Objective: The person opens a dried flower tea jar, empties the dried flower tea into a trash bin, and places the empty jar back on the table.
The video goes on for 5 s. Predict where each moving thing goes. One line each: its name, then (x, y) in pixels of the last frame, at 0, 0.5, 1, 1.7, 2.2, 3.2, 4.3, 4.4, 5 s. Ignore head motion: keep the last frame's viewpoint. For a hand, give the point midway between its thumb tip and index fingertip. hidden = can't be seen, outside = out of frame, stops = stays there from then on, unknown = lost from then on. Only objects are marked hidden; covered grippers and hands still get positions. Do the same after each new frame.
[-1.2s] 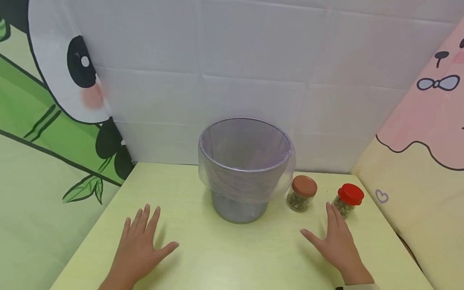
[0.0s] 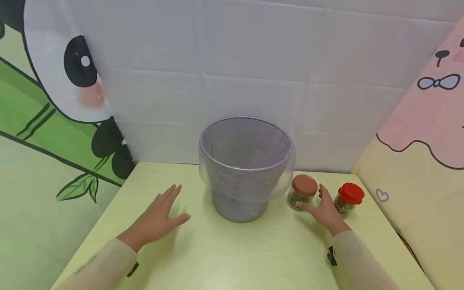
left hand: (179, 199) (182, 174) (182, 141) (197, 132) (200, 139) stops
right hand: (303, 192) (302, 191) (297, 190) (294, 188) (295, 188) (293, 188) stops

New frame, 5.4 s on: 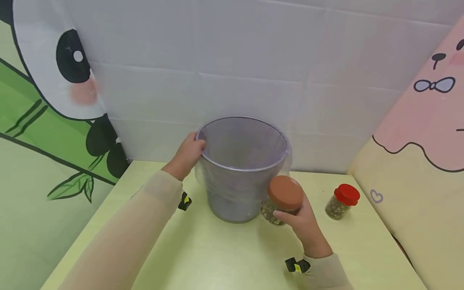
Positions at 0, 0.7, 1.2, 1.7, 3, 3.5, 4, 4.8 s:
clear glass tea jar: (279, 205) (254, 211) (250, 217) (250, 218) (251, 219) (249, 226) (247, 232) (245, 238)
brown jar lid: (286, 193) (258, 196) (252, 204) (253, 205) (245, 211) (238, 220) (234, 230) (232, 238)
left hand: (197, 140) (197, 140) (198, 141) (198, 139) (222, 172) (236, 215) (234, 230) (238, 234)
right hand: (273, 193) (246, 201) (241, 208) (241, 210) (237, 215) (232, 223) (226, 230) (223, 242)

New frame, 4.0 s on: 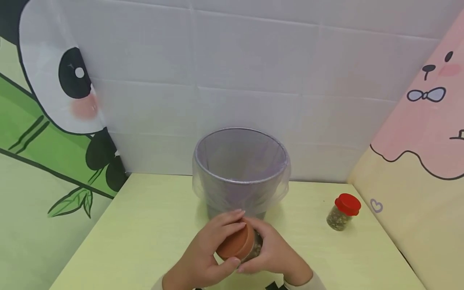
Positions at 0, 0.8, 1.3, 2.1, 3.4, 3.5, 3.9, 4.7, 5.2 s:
clear glass tea jar: (248, 243) (246, 249) (244, 243) (252, 259) (255, 259) (255, 260) (252, 254) (242, 242) (243, 239)
brown jar lid: (235, 241) (233, 249) (231, 242) (237, 262) (239, 261) (239, 261) (236, 255) (220, 234) (215, 230)
left hand: (235, 241) (239, 245) (237, 236) (244, 258) (245, 261) (246, 262) (245, 253) (225, 223) (219, 219)
right hand: (228, 242) (224, 253) (222, 244) (231, 260) (234, 261) (234, 261) (231, 255) (224, 245) (227, 240)

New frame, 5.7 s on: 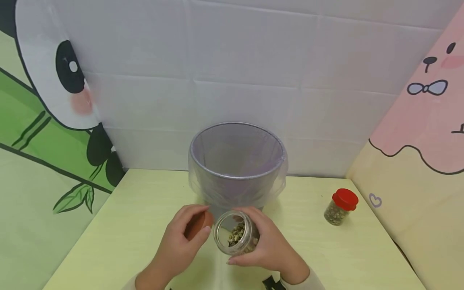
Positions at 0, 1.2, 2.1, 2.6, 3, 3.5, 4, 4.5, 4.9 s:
clear glass tea jar: (236, 234) (236, 233) (236, 231) (244, 218) stops
brown jar lid: (199, 225) (177, 194) (186, 189) (195, 188) (194, 188) (192, 188) stops
left hand: (204, 216) (178, 189) (185, 177) (190, 190) (188, 186) (187, 182) (181, 173) (181, 149) (180, 124)
right hand: (224, 234) (223, 234) (224, 233) (233, 220) stops

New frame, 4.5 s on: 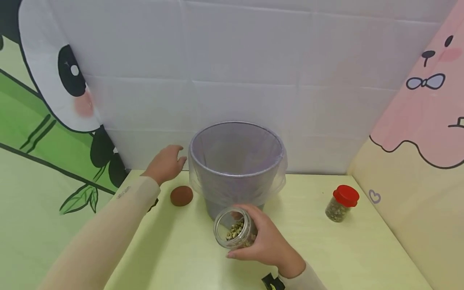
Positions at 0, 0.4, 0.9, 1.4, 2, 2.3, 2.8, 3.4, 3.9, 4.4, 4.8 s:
clear glass tea jar: (236, 229) (235, 229) (234, 227) (233, 228) (234, 228) (237, 226) (247, 218) (276, 205) (290, 176) (287, 141) (282, 130)
left hand: (178, 152) (177, 127) (186, 119) (191, 132) (190, 132) (193, 135) (195, 142) stops
right hand: (223, 230) (222, 230) (221, 229) (221, 229) (222, 229) (224, 227) (236, 218) (263, 201) (276, 173) (272, 144) (270, 132)

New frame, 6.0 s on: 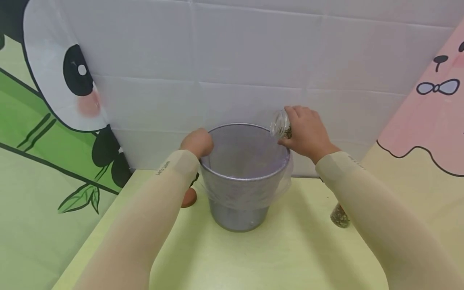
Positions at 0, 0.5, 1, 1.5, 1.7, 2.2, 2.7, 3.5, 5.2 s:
clear glass tea jar: (286, 126) (282, 128) (280, 130) (278, 131) (276, 131) (273, 132) (271, 133) (266, 131) hidden
right hand: (276, 126) (271, 129) (268, 131) (265, 127) (265, 125) (264, 126) (263, 129) (259, 129) unknown

